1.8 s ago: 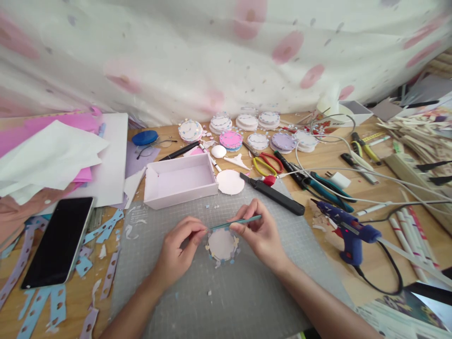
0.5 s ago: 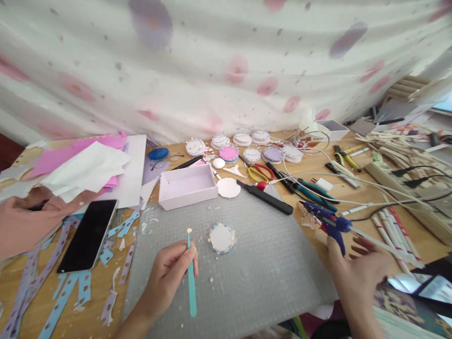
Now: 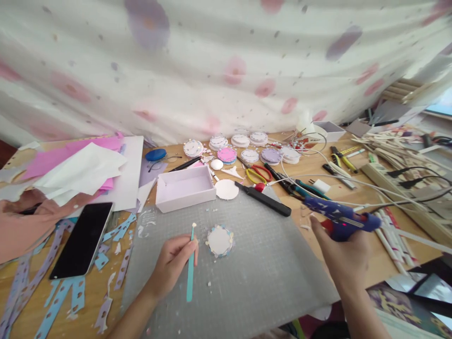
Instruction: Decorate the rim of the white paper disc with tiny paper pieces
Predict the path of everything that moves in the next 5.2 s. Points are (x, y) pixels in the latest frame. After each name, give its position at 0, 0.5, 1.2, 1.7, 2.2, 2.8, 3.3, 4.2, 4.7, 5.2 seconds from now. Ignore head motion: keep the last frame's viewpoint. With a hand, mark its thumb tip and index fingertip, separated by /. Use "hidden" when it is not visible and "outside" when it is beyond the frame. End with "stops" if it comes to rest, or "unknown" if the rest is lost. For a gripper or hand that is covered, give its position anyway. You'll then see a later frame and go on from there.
teal tweezers: (191, 265) (198, 252) (198, 251) (198, 253) (198, 253) (198, 253) (197, 254) (189, 296) (230, 271) (258, 223)
blue hot glue gun: (342, 218) (245, 206) (241, 211) (241, 212) (242, 213) (242, 214) (252, 202) (326, 222) stops
tiny pale yellow paper piece: (194, 225) (205, 220) (207, 222) (207, 223) (207, 223) (207, 223) (207, 223) (193, 235) (213, 230) (233, 205)
left hand: (195, 238)/(192, 265) (205, 232)/(200, 255) (207, 232)/(194, 254) (206, 233)/(197, 258) (207, 233)/(197, 258) (207, 233)/(195, 257) (206, 234)/(198, 259) (198, 255)/(195, 304) (223, 242)/(219, 269) (206, 236)/(199, 249)
right hand: (311, 218)/(328, 231) (244, 216)/(249, 215) (243, 220)/(245, 219) (243, 221)/(245, 219) (244, 222)/(245, 221) (244, 221)/(245, 219) (244, 210)/(252, 212) unknown

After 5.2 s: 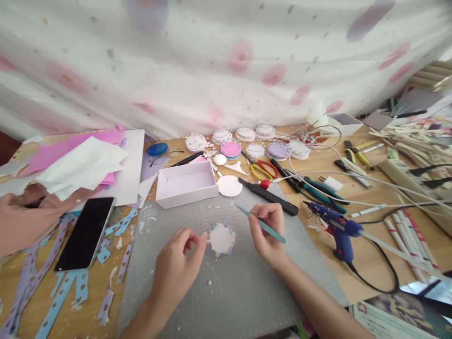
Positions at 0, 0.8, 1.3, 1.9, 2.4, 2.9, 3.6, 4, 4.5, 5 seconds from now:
teal tweezers: (261, 224) (241, 233) (240, 238) (239, 239) (240, 240) (241, 240) (241, 236) (240, 232) (242, 231) (245, 232)
tiny pale yellow paper piece: (235, 204) (214, 220) (215, 222) (215, 223) (216, 223) (216, 223) hidden hidden hidden hidden
left hand: (206, 235)/(199, 248) (210, 231)/(207, 244) stops
right hand: (252, 216)/(260, 220) (235, 227)/(244, 231) (231, 232)/(241, 235) (231, 236)/(240, 238) (232, 237)/(242, 238) (232, 238)/(242, 237) (233, 231)/(244, 233) (234, 226)/(244, 230) (235, 225)/(245, 230) (239, 225)/(250, 230)

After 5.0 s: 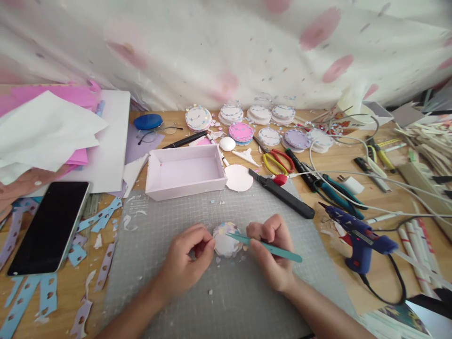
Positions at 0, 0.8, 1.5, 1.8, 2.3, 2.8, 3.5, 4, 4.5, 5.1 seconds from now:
teal tweezers: (264, 247) (283, 213) (280, 213) (276, 211) (274, 210) (274, 211) (275, 209) (276, 215) (253, 219) (230, 206)
pale pink box of paper pieces: (186, 171) (186, 171) (186, 174) (184, 186) (185, 187) (184, 187) (187, 188) stops
white paper disc with pastel-decorated rim: (227, 240) (219, 255) stops
left hand: (212, 240)/(209, 255) (211, 245)/(200, 263) (187, 205)/(186, 198) (190, 219)/(188, 212) (190, 224)/(193, 216) (190, 224)/(197, 218) (203, 235)/(200, 216) (205, 237)/(199, 215) (199, 230)/(200, 217) (196, 229)/(199, 217)
right hand: (256, 237)/(269, 243) (286, 212)/(291, 218) (282, 210)/(285, 216) (279, 210)/(284, 217) (277, 209)/(283, 215) (276, 209)/(283, 215) (274, 206)/(281, 213) (264, 211)/(269, 209) (238, 219)/(237, 222) (232, 211)/(227, 221)

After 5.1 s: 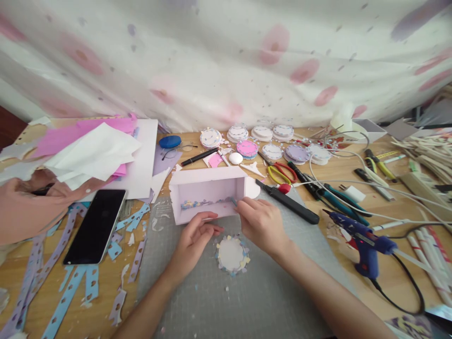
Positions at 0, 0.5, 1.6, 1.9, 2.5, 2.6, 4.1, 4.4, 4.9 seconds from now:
teal tweezers: (242, 208) (274, 210) (255, 222) (256, 221) (255, 223) (255, 223) (222, 246) (211, 244) (213, 245)
pale pink box of paper pieces: (208, 194) (206, 191) (205, 183) stops
tiny light blue paper piece: hidden (246, 205) (228, 222) (229, 222) (229, 224) (229, 224) (213, 220) (210, 210) (213, 211)
left hand: (215, 227)/(217, 217) (214, 226)/(214, 210) (223, 227)/(229, 226) (222, 225)/(227, 227) (223, 226)/(228, 228) (223, 226)/(228, 228) (213, 222)/(215, 236) (212, 224)/(213, 239) (214, 227)/(215, 243)
right hand: (244, 212)/(241, 221) (268, 208)/(279, 214) (253, 222)/(264, 223) (256, 221)/(266, 222) (254, 222)/(265, 224) (254, 223)/(265, 224) (232, 250)/(222, 256) (366, 285)/(378, 292) (353, 244)/(361, 253)

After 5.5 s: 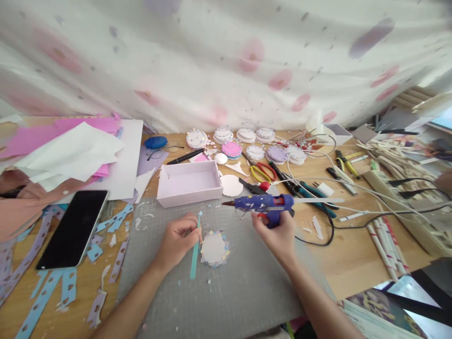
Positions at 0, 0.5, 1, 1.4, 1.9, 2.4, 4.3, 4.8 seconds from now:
teal tweezers: (196, 247) (198, 249) (198, 250) (198, 250) (198, 250) (199, 249) (188, 240) (187, 241)
blue hot glue gun: (263, 203) (244, 212) (244, 212) (244, 213) (244, 213) (244, 214) (336, 222) (336, 222)
tiny light blue paper piece: (201, 213) (207, 218) (207, 219) (207, 219) (207, 219) (207, 220) (193, 206) (192, 207)
left hand: (200, 230)/(198, 245) (204, 233)/(197, 247) (204, 234)/(197, 248) (205, 234)/(197, 248) (205, 233)/(197, 248) (206, 233)/(197, 249) (194, 222)/(192, 236) (195, 222)/(193, 236)
right hand: (255, 213)/(265, 220) (245, 220)/(248, 221) (247, 222)/(251, 226) stops

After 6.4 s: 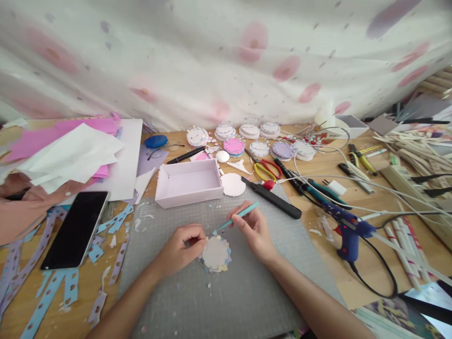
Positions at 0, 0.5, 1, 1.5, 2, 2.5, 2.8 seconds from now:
teal tweezers: (237, 218) (232, 222) (234, 222) (233, 223) (246, 212) (256, 201) (255, 202)
left hand: (205, 240)/(197, 251) (204, 240)/(197, 251) (205, 240)/(197, 251) (205, 241)/(196, 252) (203, 242)/(195, 252) (189, 220)/(199, 218) (177, 208)/(180, 199)
right hand: (234, 215)/(234, 218) (227, 222)/(229, 224) (229, 222)/(231, 223) (228, 223)/(230, 224) (240, 212)/(239, 214) (254, 198)/(258, 199) (252, 200)/(259, 204)

